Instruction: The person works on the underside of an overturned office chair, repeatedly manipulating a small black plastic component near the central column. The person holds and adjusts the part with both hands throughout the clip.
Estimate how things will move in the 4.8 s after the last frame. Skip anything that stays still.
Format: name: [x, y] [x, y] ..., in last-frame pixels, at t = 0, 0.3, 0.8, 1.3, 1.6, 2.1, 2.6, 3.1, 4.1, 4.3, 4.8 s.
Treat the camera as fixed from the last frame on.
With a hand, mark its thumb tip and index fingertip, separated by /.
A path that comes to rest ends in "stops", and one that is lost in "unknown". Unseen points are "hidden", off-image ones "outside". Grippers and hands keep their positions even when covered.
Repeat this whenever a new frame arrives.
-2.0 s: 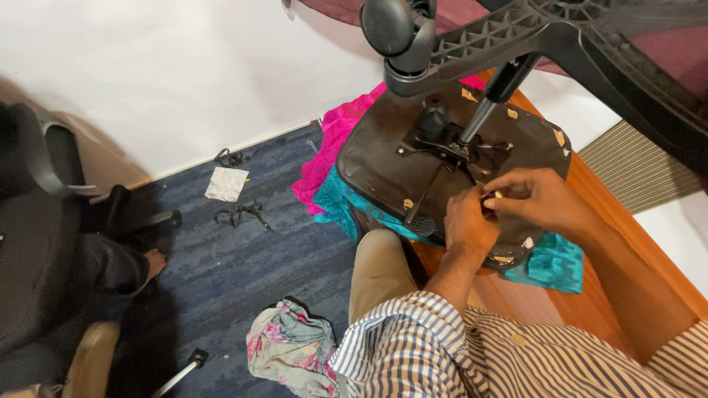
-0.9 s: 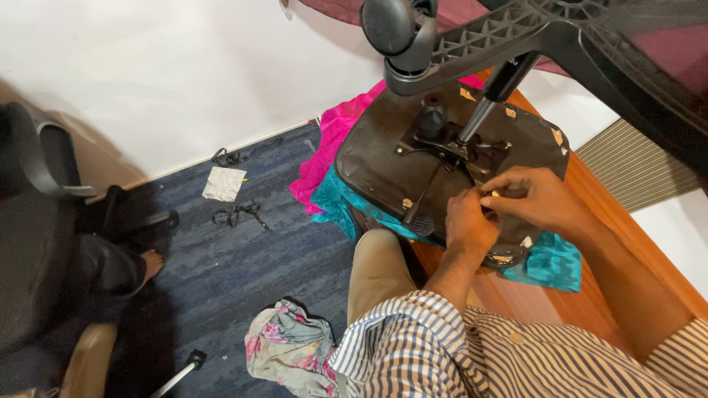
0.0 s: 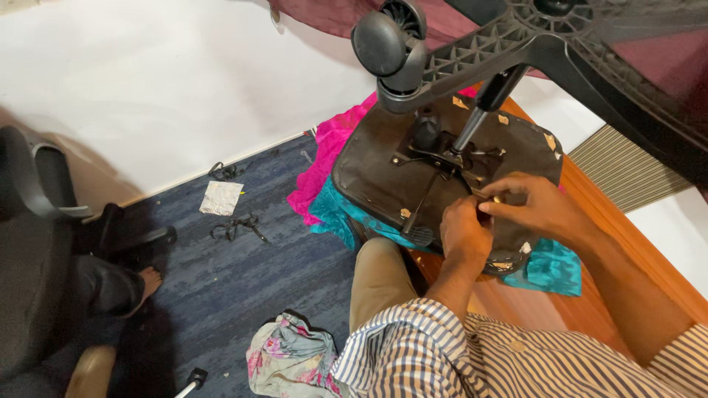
left hand: [488, 214]/[483, 204] [493, 214]/[481, 205] [493, 223]/[487, 207] [494, 217]/[491, 190] [489, 210]/[480, 183] [494, 214]/[488, 198] [492, 222]/[483, 211] [484, 227]/[479, 209] [495, 226]/[491, 213] stops
right hand: [488, 210]/[487, 198] [484, 205]/[484, 198] [485, 209]/[482, 193] [482, 209]/[475, 195] [486, 209]/[477, 187] [482, 210]/[478, 195] [485, 218]/[489, 201] [484, 221]/[477, 199] [490, 212]/[494, 204] [498, 214]/[487, 198] [497, 209]/[500, 202]

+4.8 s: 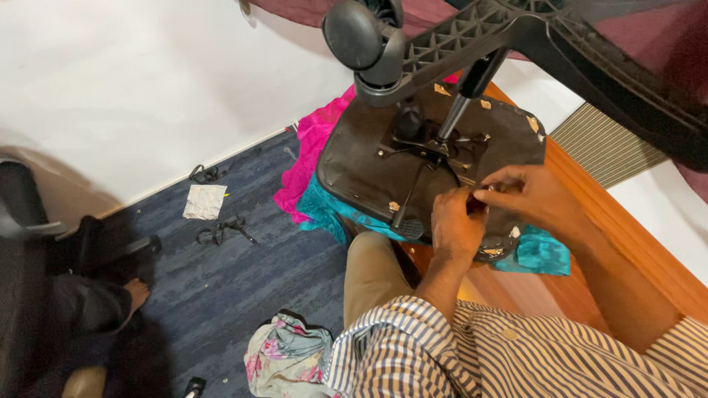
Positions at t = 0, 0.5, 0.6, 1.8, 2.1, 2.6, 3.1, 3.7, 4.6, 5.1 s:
right hand: [483, 196]/[486, 189] [477, 198]/[478, 187] [477, 200]/[468, 180] [476, 202]/[467, 186] [474, 205]/[466, 178] [474, 208]/[470, 188] [475, 198]/[483, 186] [471, 207]/[469, 189] [471, 200]/[475, 189] [471, 201]/[465, 177]

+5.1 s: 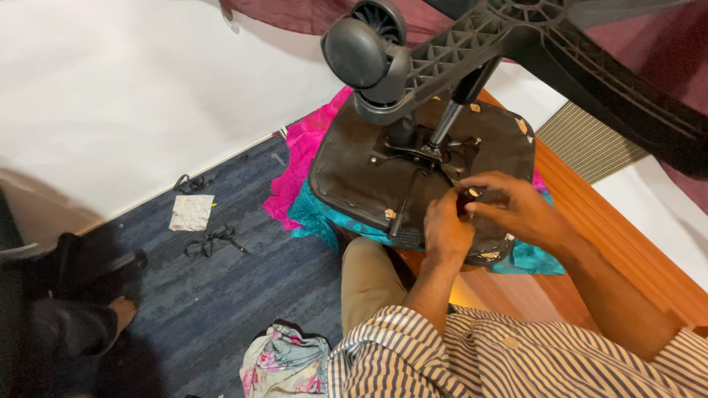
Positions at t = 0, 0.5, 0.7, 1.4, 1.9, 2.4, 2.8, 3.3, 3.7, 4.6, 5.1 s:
right hand: [466, 207]/[458, 182] [465, 208]/[462, 191] [466, 207]/[462, 185] [464, 207]/[459, 186] [462, 204]/[455, 187] [466, 205]/[471, 192] [466, 205]/[472, 191] [469, 203]/[460, 185] [470, 203]/[462, 184] [464, 212]/[464, 193] [469, 206]/[458, 187]

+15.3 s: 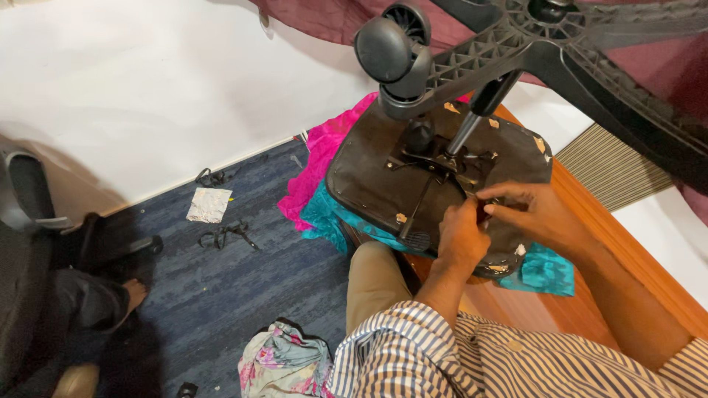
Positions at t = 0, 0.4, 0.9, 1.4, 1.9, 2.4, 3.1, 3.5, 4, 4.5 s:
right hand: [487, 209]/[478, 194] [483, 212]/[475, 195] [483, 213]/[486, 202] [478, 215]/[472, 194] [477, 218]/[478, 201] [476, 217]/[476, 203] [475, 217]/[472, 196] [480, 216]/[473, 192] [483, 207]/[478, 193] [479, 212]/[478, 195]

